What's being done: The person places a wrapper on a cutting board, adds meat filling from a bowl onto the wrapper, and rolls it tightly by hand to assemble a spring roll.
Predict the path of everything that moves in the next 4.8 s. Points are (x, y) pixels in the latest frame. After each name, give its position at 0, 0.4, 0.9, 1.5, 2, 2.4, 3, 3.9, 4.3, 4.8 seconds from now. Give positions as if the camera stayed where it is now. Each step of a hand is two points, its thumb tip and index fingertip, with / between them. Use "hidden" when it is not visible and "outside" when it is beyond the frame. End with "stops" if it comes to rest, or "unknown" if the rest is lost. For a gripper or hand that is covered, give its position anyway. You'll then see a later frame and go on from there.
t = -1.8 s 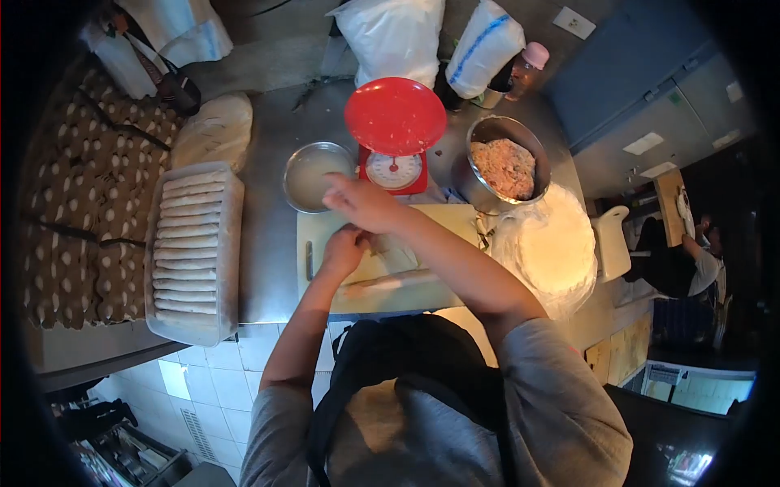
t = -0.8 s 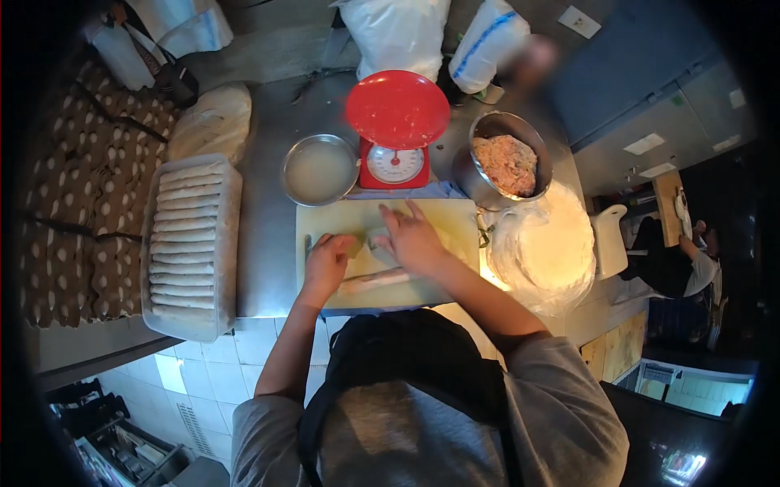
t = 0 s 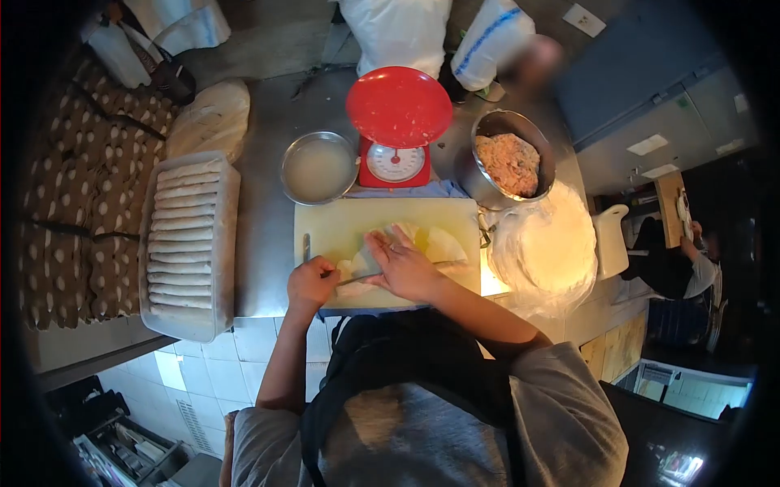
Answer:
spring roll in thin white wrapper: (383, 278) (385, 278) (399, 275) (390, 278) (407, 275) (410, 272) (401, 269) (416, 270) stops
left hand: (336, 273)/(329, 270) (332, 268)/(326, 266) (346, 301)/(341, 287) (359, 299)/(354, 287) (389, 291)/(393, 275) (390, 290)/(395, 274) (417, 288)/(424, 275) (409, 247)/(411, 228) (411, 241)/(414, 227) (413, 232)/(412, 227)
right hand: (368, 278)/(370, 233) (347, 237)/(349, 189) (346, 308)/(338, 264) (317, 219)/(319, 184) (407, 289)/(413, 245) (331, 216)/(325, 177) (444, 224)/(443, 200) (576, 267)/(581, 247) unknown

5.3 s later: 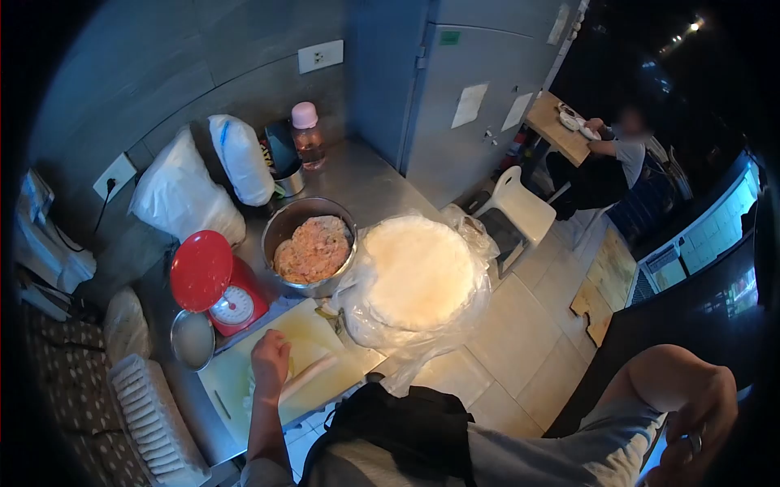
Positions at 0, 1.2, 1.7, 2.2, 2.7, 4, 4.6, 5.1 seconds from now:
spring roll in thin white wrapper: (302, 379) (302, 379) (305, 379) (303, 377) (288, 373) (272, 353) (261, 346) (259, 347)
left hand: (287, 348)/(281, 339) (297, 356)/(288, 342) (304, 392)/(294, 376) (284, 404)/(277, 394) (269, 394)/(268, 383) (261, 369)/(257, 354) (248, 356)/(249, 347) (248, 365)/(240, 350)
right hand: outside (242, 241)/(193, 192) (360, 294)/(328, 280) (332, 378)/(319, 369) (301, 371)/(292, 365) (281, 358)/(269, 346) (271, 349)/(261, 341) (271, 349)/(260, 340)

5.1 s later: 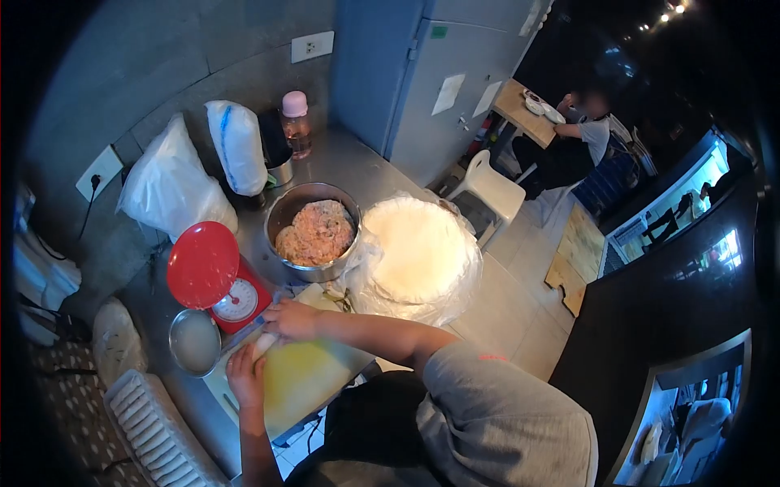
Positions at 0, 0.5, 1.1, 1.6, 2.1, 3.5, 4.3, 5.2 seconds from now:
spring roll in thin white wrapper: (264, 341) (297, 368) (295, 353) (251, 374) (261, 383) (271, 364) (282, 368) (281, 356)
left hand: (258, 360)/(249, 346) (287, 388)/(280, 371) (268, 399)/(259, 387) (274, 402)/(251, 382) (297, 363)/(281, 369) (311, 353)/(296, 347) (331, 368)/(310, 367) (317, 338)/(302, 332)
right hand: (281, 340)/(268, 332) (313, 362)/(302, 355) (285, 371)/(277, 365) (272, 379)/(260, 364) (296, 389)/(281, 369) (313, 389)/(282, 364) (316, 391)/(289, 358) (304, 388)/(283, 352)

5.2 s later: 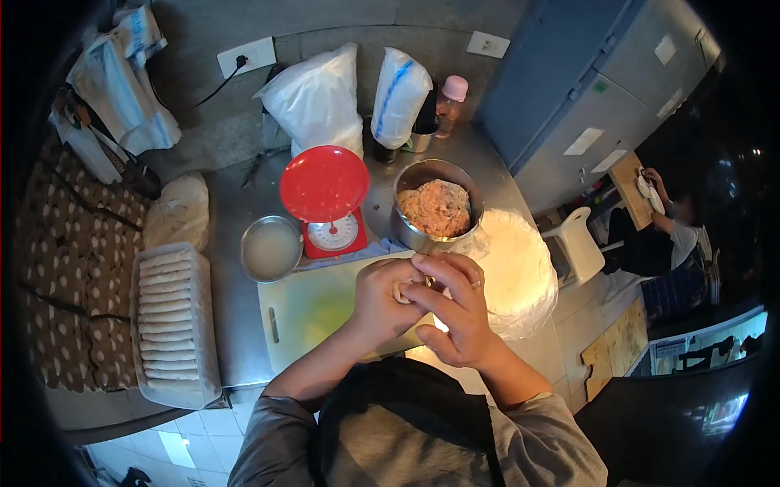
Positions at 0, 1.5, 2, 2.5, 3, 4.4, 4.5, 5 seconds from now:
spring roll in thin white wrapper: (403, 292) (404, 284) (363, 278) (402, 284) (399, 294) (446, 298) (445, 297) (401, 277)
left hand: (433, 293)/(422, 281) (426, 276)/(408, 276) (317, 232)/(320, 224) (412, 318)/(407, 301) (420, 295)/(406, 295) (470, 318)/(460, 308) (467, 315)/(461, 305) (425, 255)/(411, 237)
right hand: (412, 330)/(408, 290) (400, 307)/(402, 277) (400, 310)/(394, 279) (420, 281)/(408, 263) (402, 332)/(404, 297) (477, 319)/(456, 302) (462, 322)/(449, 300) (439, 292)/(427, 256)

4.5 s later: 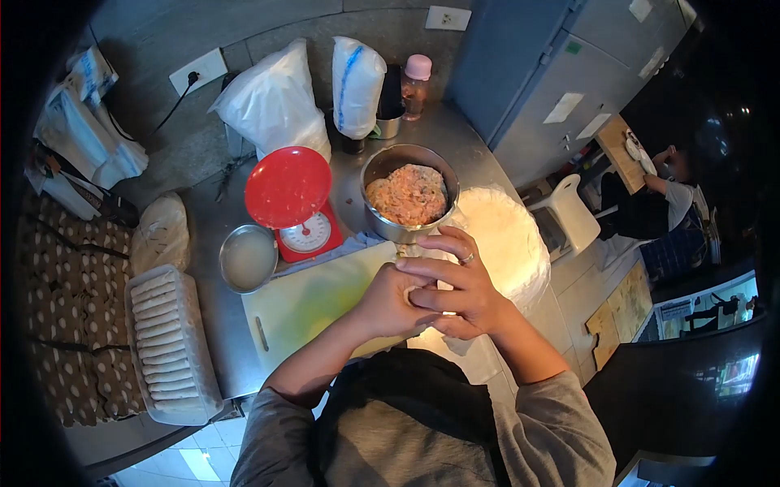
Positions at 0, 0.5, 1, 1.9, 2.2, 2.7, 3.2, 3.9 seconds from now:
spring roll in thin white wrapper: (412, 296) (363, 279) (356, 312) (318, 370) (180, 413) (184, 413) (181, 413) (177, 404)
left hand: (440, 312)/(433, 301) (385, 253)/(369, 235) (330, 334)/(318, 314) (298, 392)/(298, 368) (169, 426)/(167, 404) (169, 421)/(172, 407) (162, 414)/(164, 405) (159, 399)/(160, 397)
right hand: (429, 323)/(415, 298) (408, 289)/(392, 251) (404, 312)/(386, 298) (343, 373)/(329, 360) (192, 421)/(187, 412) (192, 420)/(196, 411) (199, 418)/(194, 408) (195, 407)/(196, 405)

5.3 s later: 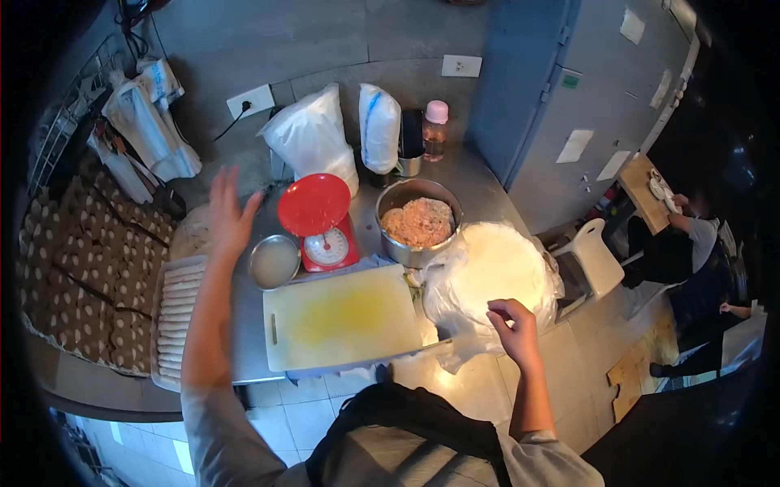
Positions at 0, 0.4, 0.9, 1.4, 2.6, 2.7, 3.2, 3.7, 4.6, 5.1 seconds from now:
clear plastic sheet: hidden (311, 125) (307, 70) (278, 75) (161, 329) (162, 328) (164, 317) (185, 334) (174, 336) (181, 339)
left hand: (256, 194)/(236, 166) (298, 104)/(294, 106) (283, 29)/(273, 29) (390, 154)/(384, 147) (160, 370)/(131, 368) (157, 367)/(129, 370) (149, 352)/(136, 357) (162, 372)/(151, 370) (153, 374)/(137, 370) (151, 366)/(152, 371)
right hand: (490, 314)/(493, 307) (536, 344)/(539, 340) (530, 333)/(533, 329) (498, 261)/(529, 231) (188, 281)/(185, 275) (192, 278)/(187, 273) (185, 264)/(184, 260) (199, 278)/(194, 268) (168, 269)/(166, 266) (167, 280)/(171, 277)

